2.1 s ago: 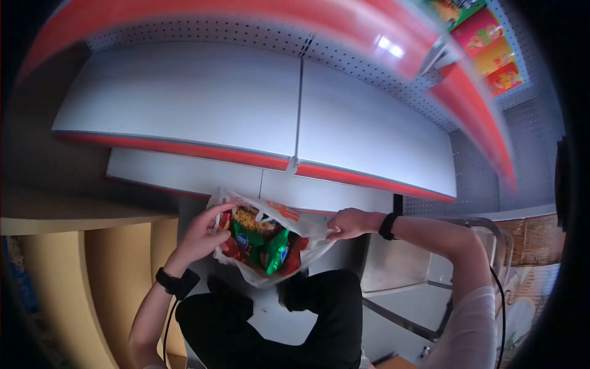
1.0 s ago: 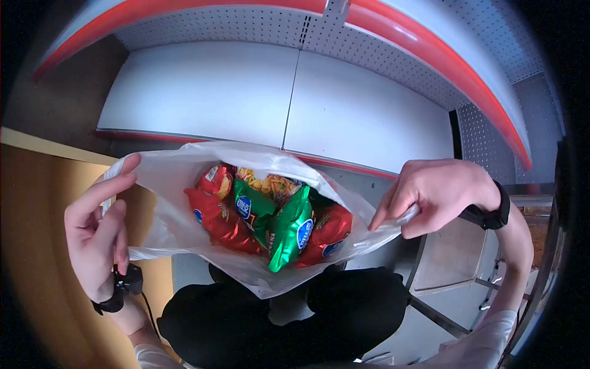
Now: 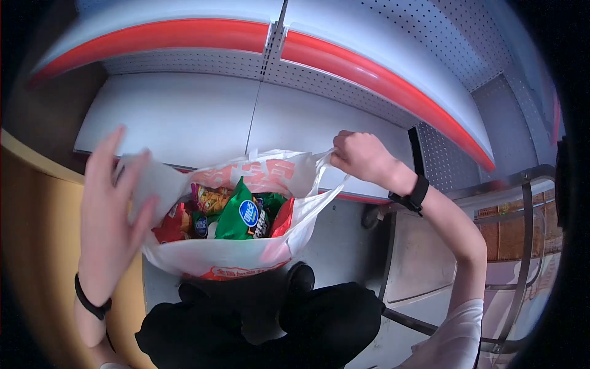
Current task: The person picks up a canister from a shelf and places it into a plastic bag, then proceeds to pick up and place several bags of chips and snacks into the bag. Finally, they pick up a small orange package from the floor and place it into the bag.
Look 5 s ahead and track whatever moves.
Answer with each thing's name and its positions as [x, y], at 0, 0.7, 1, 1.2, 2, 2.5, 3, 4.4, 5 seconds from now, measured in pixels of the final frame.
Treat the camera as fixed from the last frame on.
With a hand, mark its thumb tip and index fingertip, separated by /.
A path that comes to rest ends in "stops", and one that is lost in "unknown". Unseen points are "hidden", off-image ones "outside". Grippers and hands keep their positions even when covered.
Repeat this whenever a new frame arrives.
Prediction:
white plastic shopping bag with orange print: [235, 214] [247, 213] [238, 208] [241, 211] [230, 222] [240, 238] [240, 238] [240, 238] [247, 204]
green Copico barbecue chip bag: [240, 214] [245, 197] [245, 197] [230, 204] [241, 201] [240, 166] [225, 150] outside outside
left hand: [150, 202]/[146, 162] [205, 239]/[219, 205] [203, 245]/[217, 233] [208, 253]/[220, 245] [208, 236]/[205, 201] [233, 212]/[211, 153] [217, 188]/[203, 149] [234, 182]/[230, 148] [213, 230]/[213, 207]
right hand: [336, 156]/[346, 153] [333, 154]/[334, 144] [272, 229]/[249, 200] [237, 229]/[223, 183] [267, 194]/[275, 179] [280, 130]/[286, 137] [308, 184]/[288, 148] outside outside

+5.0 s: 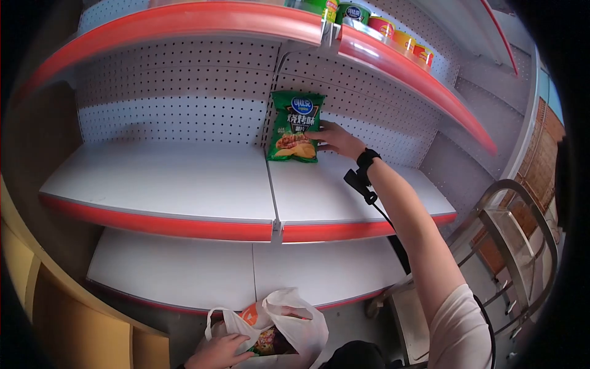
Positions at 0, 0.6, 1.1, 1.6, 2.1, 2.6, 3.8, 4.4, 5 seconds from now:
white plastic shopping bag with orange print: [269, 332] [277, 329] [260, 341] [260, 345] [269, 341] [273, 339] [274, 363] [285, 336] [278, 333]
green Copico barbecue chip bag: hidden hidden hidden [251, 354] [251, 354] [257, 356] [284, 340] [332, 149] [304, 140]
left hand: [251, 355]/[246, 339] [247, 352]/[246, 336] [248, 360]/[251, 352] outside/[260, 362] [247, 368]/[240, 343] [254, 364]/[253, 351] [261, 332]/[252, 319] [252, 341]/[245, 332] [232, 344]/[228, 334]
right hand: [305, 133]/[305, 131] [341, 161]/[341, 166] [306, 345]/[295, 343] [299, 345]/[296, 340] [311, 343]/[299, 334] [308, 346]/[298, 333] [302, 352]/[288, 332] [349, 163]/[334, 154] [316, 150]/[311, 141]

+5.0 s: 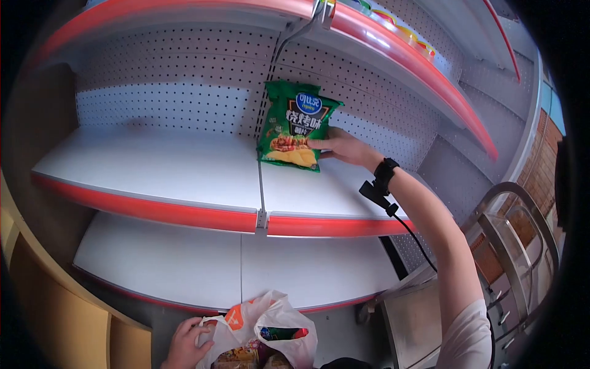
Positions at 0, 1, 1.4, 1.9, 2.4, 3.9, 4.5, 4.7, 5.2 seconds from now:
white plastic shopping bag with orange print: [260, 334] [246, 348] [250, 345] [252, 343] [253, 339] outside outside outside [266, 342]
green Copico barbecue chip bag: [297, 129] [297, 144] stops
green Copico barbecue chip bag: [275, 333] [270, 329] [268, 328] [264, 326] [271, 327] [267, 330] [236, 322] [240, 309] [324, 144]
left hand: [211, 342]/[207, 331] [201, 347]/[204, 340] [196, 344]/[196, 332] [200, 342]/[197, 330] [194, 342]/[191, 329] outside/[235, 321] [255, 361]/[226, 316] [256, 365]/[226, 315] [242, 366]/[236, 350]
right hand: [309, 141]/[305, 133] [271, 352]/[258, 343] [285, 333]/[286, 325] [279, 339]/[265, 336] [281, 322]/[278, 318] [308, 307]/[302, 301] [262, 361]/[244, 303] [276, 348]/[263, 282] [334, 173]/[329, 158]

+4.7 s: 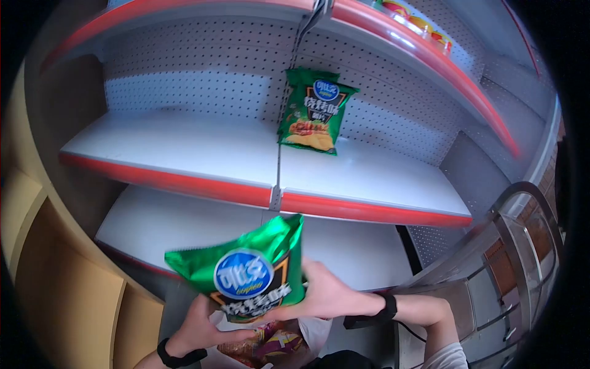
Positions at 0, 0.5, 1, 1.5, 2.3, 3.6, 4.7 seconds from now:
white plastic shopping bag with orange print: [272, 343] [272, 320] [271, 321] [270, 326] [266, 325] [269, 324] [270, 321]
green Copico barbecue chip bag: [244, 272] [334, 127] [321, 126] stops
left hand: [253, 334]/[233, 282] [244, 340]/[241, 324] [242, 343]/[239, 324] [244, 340]/[241, 324] [237, 349]/[237, 332] [236, 348]/[235, 324] [236, 345]/[235, 322]
right hand: [273, 316]/[270, 250] [345, 153]/[343, 141] [330, 153]/[335, 141] [356, 161]/[361, 145] [309, 337]/[288, 326] [318, 319]/[316, 309] [328, 307]/[326, 305]

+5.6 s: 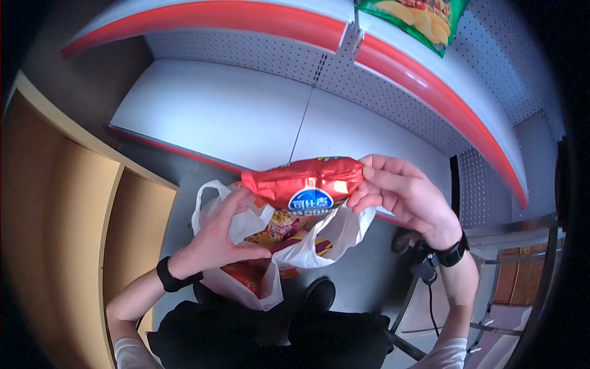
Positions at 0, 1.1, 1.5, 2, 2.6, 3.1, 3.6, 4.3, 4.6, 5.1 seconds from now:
white plastic shopping bag with orange print: [277, 244] [277, 244] [277, 244] [277, 244] [298, 228] [300, 218] [297, 211] [286, 228] [284, 231] [275, 233]
red Copico tomato chip bag: [306, 186] [271, 193] [273, 194] [420, 120] hidden [488, 27] [465, 15] [475, 13] hidden hidden
left hand: [267, 255]/[253, 189] [272, 247]/[259, 192] [275, 250]/[263, 195] [269, 255]/[259, 188] [260, 237]/[270, 196] [250, 249]/[258, 210] [244, 241]/[250, 204] [246, 236]/[249, 200] [241, 241]/[248, 214] [220, 245]/[227, 230]
right hand: [371, 167]/[353, 173] [292, 252]/[293, 179] [286, 247]/[293, 183] [372, 230]/[378, 151] unknown

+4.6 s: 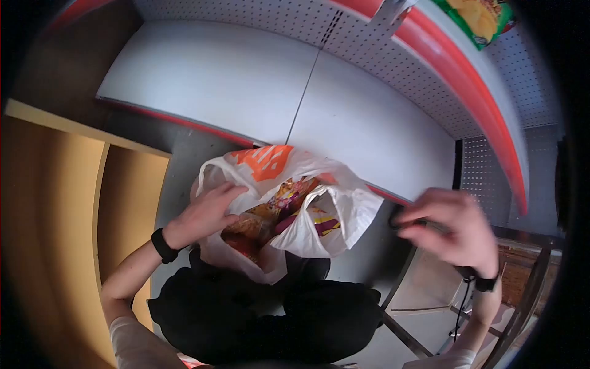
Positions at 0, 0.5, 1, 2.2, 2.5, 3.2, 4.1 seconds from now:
white plastic shopping bag with orange print: [281, 208] [272, 209] [277, 211] [256, 215] [255, 216] [243, 218] [240, 218]
red Copico tomato chip bag: hidden hidden hidden [220, 209] [220, 209] [202, 215] [199, 212]
left hand: [236, 218]/[243, 189] [214, 222]/[221, 207] [203, 214]/[219, 198] [169, 226]/[184, 193] [167, 228]/[180, 193] [161, 236]/[167, 200] [150, 232]/[150, 199]
right hand: [409, 232]/[410, 220] [321, 235]/[319, 222] [334, 225]/[336, 212] [320, 230]/[315, 214] [315, 227]/[310, 211] [222, 221]/[212, 213] [220, 211]/[212, 206]

